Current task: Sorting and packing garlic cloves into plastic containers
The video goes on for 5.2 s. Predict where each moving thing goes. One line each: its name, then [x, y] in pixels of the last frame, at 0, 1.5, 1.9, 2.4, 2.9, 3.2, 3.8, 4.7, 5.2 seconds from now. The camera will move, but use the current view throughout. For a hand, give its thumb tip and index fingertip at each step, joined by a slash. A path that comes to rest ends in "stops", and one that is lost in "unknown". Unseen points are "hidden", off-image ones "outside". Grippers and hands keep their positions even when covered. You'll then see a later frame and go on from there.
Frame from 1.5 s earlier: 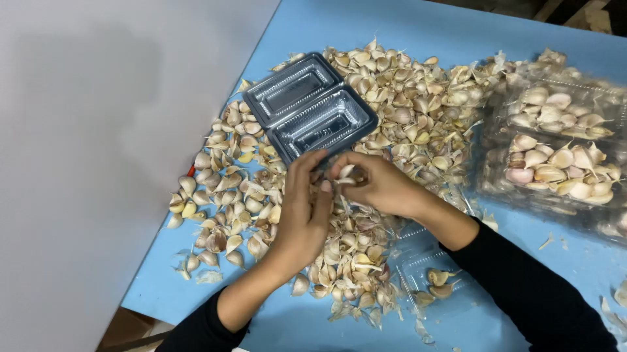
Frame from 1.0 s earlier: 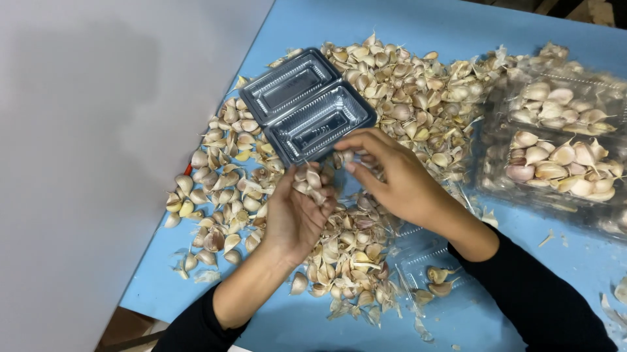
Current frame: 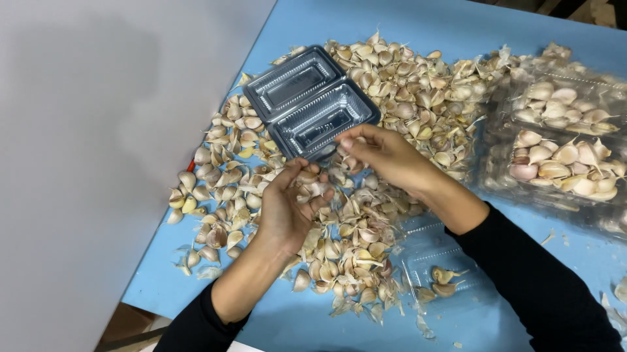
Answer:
clear plastic clamshell container: [436, 249] [442, 256] [428, 220] [421, 190] [434, 203] stops
handful of garlic cloves: [308, 188] [354, 214] [375, 221] [368, 221] [396, 237] [400, 231] [391, 222] [392, 213] [385, 212]
pale garlic clove: hidden hidden hidden hidden [422, 229] [441, 220] [421, 233] hidden hidden
left hand: [297, 164]/[302, 167] [359, 182]/[365, 199] [377, 179]/[388, 201] [371, 183]/[385, 204] [417, 224]/[417, 248] [430, 228]/[420, 235] [402, 222]/[401, 216] [418, 198]/[428, 204] [377, 181]/[398, 196]
right hand: [349, 143]/[342, 141] [436, 268]/[425, 236] [411, 219]/[418, 200] [401, 192]/[407, 172] [434, 234]/[427, 208] [441, 227]/[435, 209] [425, 232]/[411, 227] [425, 231]/[423, 220] [416, 232]/[409, 230]

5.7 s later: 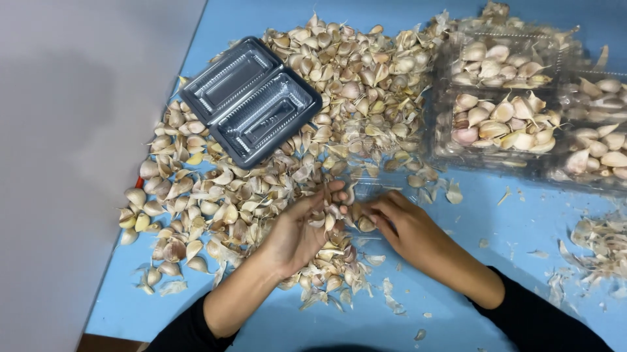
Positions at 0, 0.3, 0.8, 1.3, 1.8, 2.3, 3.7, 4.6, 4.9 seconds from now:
handful of garlic cloves: [329, 208] [329, 207] [336, 212] [320, 202] [320, 205] [331, 222] [318, 219] [324, 226] [320, 221]
slender garlic clove: hidden [334, 193] [344, 196] [370, 187] [356, 207] hidden hidden hidden hidden
pinkish garlic clove: hidden hidden hidden hidden hidden [351, 204] [340, 214] [359, 201] [372, 190]
left hand: [320, 193]/[342, 189] [327, 197]/[347, 183] [326, 189]/[346, 188] [308, 182]/[333, 169] [308, 184]/[338, 176] [344, 212]/[356, 202] [333, 207]/[347, 195] [339, 221]/[345, 217] [331, 214]/[336, 206]
right hand: [374, 215]/[367, 210] [364, 216]/[358, 200] [359, 202]/[349, 185] [378, 189]/[380, 183] [365, 209]/[366, 212] [357, 212]/[348, 187] [357, 221]/[355, 204] [367, 217]/[374, 227] [383, 214]/[365, 182]

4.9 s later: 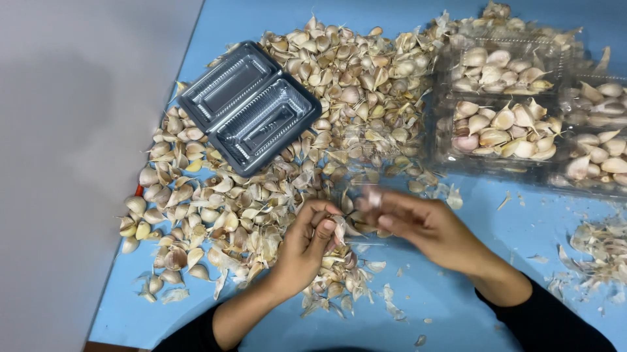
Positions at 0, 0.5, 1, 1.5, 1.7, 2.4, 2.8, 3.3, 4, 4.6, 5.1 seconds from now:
handful of garlic cloves: [320, 230] [328, 235] [325, 237] [322, 237] [321, 238] [325, 238] [323, 238] [332, 245] [318, 235] [319, 236] [313, 232]
pinkish garlic clove: [372, 199] [360, 205] stops
garlic clove with loose skin: [340, 228] [354, 225] [356, 228] [354, 224] [353, 228] [355, 230] [358, 230] [357, 239] [345, 229] [350, 237] [344, 232]
left hand: [332, 223]/[337, 215] [349, 233]/[345, 217] [345, 235]/[344, 227] [342, 231]/[341, 224] [347, 233]/[346, 221] [348, 238]/[349, 220] [348, 234]/[347, 225] [363, 255]/[355, 234] [348, 234]/[345, 220] [347, 232]/[350, 231] [340, 232]/[341, 226]
right hand: [384, 224]/[366, 192] [355, 242]/[357, 241] [363, 232]/[364, 236] [364, 226]/[369, 248] [361, 231]/[365, 244] [362, 231]/[359, 224] [354, 248]/[355, 225] [364, 237]/[367, 246] [358, 240]/[362, 242] [365, 241]/[372, 252] [369, 273]/[389, 280]

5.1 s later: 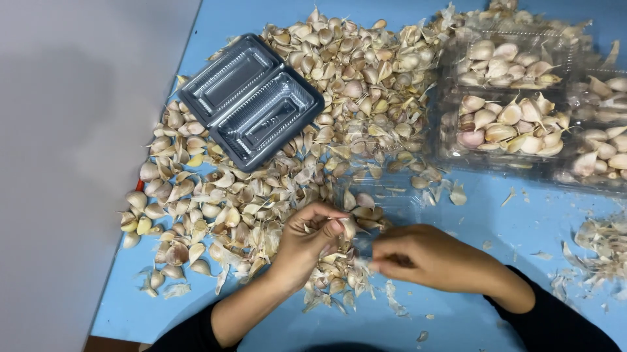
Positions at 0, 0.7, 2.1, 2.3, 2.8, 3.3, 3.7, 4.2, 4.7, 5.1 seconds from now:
handful of garlic cloves: [315, 227] [325, 237] [338, 240] [338, 233] hidden hidden hidden hidden hidden hidden
garlic clove with loose skin: [347, 227] [378, 215] hidden hidden hidden hidden hidden hidden hidden hidden
white garlic clove: hidden hidden [357, 236] [373, 204] [387, 207] [385, 203] hidden hidden hidden hidden
small white garlic clove: hidden hidden hidden hidden [337, 215] [341, 210] [356, 220] [380, 199] [389, 200] [387, 203]
left hand: [342, 226]/[343, 220] [352, 230]/[361, 215] [354, 232]/[364, 202] [349, 228]/[366, 202] [333, 211]/[350, 218] [339, 215]/[354, 201] [357, 235]/[355, 217] [348, 226]/[355, 215] [347, 223]/[354, 218] [346, 221]/[354, 217]
right hand: [372, 267]/[392, 275] [384, 232]/[378, 209] [355, 249]/[355, 229] [379, 221]/[375, 198] [392, 209]/[401, 207] [398, 201]/[401, 198] [375, 233]/[361, 205] [384, 209]/[388, 199] [390, 203]/[394, 196] [388, 203]/[388, 199]

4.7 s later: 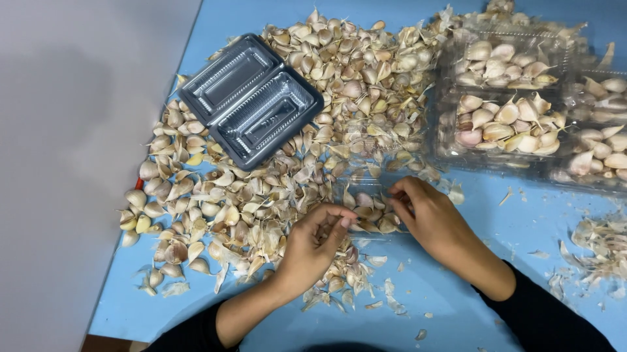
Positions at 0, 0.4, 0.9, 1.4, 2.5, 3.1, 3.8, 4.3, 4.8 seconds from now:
dark stack of open clamshell containers: [250, 101] [250, 101] [250, 101] [250, 101] [244, 100] [233, 89] stops
handful of garlic cloves: hidden hidden hidden hidden hidden hidden hidden [259, 207] [272, 147]
small white garlic clove: [389, 200] [387, 203] [372, 204] hidden hidden hidden hidden hidden hidden
left hand: [348, 223]/[354, 218] [347, 220]/[354, 217] [303, 194]/[315, 186] [254, 208]/[266, 176] [224, 208]/[227, 174] [248, 192]/[233, 165] [243, 210]/[250, 198] [228, 213]/[232, 191] [219, 178]/[217, 153]
right hand: [390, 203]/[394, 196] [388, 203]/[388, 199] [375, 212]/[368, 202] [307, 245]/[277, 206] [276, 181]/[251, 169] [295, 170]/[249, 154] [252, 177]/[245, 169] [262, 232]/[243, 193] [263, 147]/[258, 143]

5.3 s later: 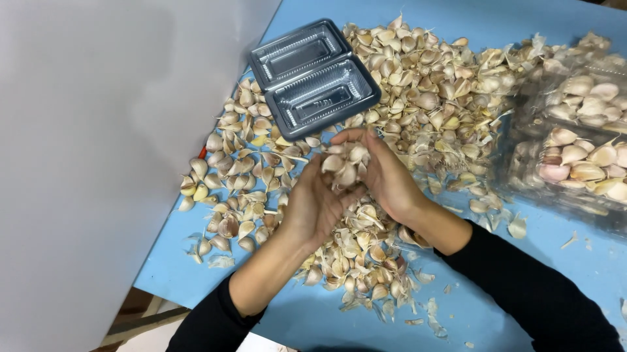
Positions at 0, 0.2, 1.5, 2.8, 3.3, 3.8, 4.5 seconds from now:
handful of garlic cloves: [345, 165] [344, 174] [402, 257] [413, 271] [408, 266] [405, 260] [352, 208]
thin garlic clove: hidden hidden hidden [501, 213] [458, 223] hidden hidden
left hand: [316, 152]/[338, 148] [318, 154]/[347, 153] [414, 209]/[426, 249] [419, 226]/[432, 260] [411, 223]/[423, 253] [407, 219]/[421, 247] [342, 178]/[353, 174]
right hand: [369, 132]/[335, 139] [370, 146]/[331, 149] [429, 233]/[416, 205] [497, 221]/[488, 211] [471, 249]/[453, 223] [473, 236]/[467, 219] [365, 214]/[360, 189]

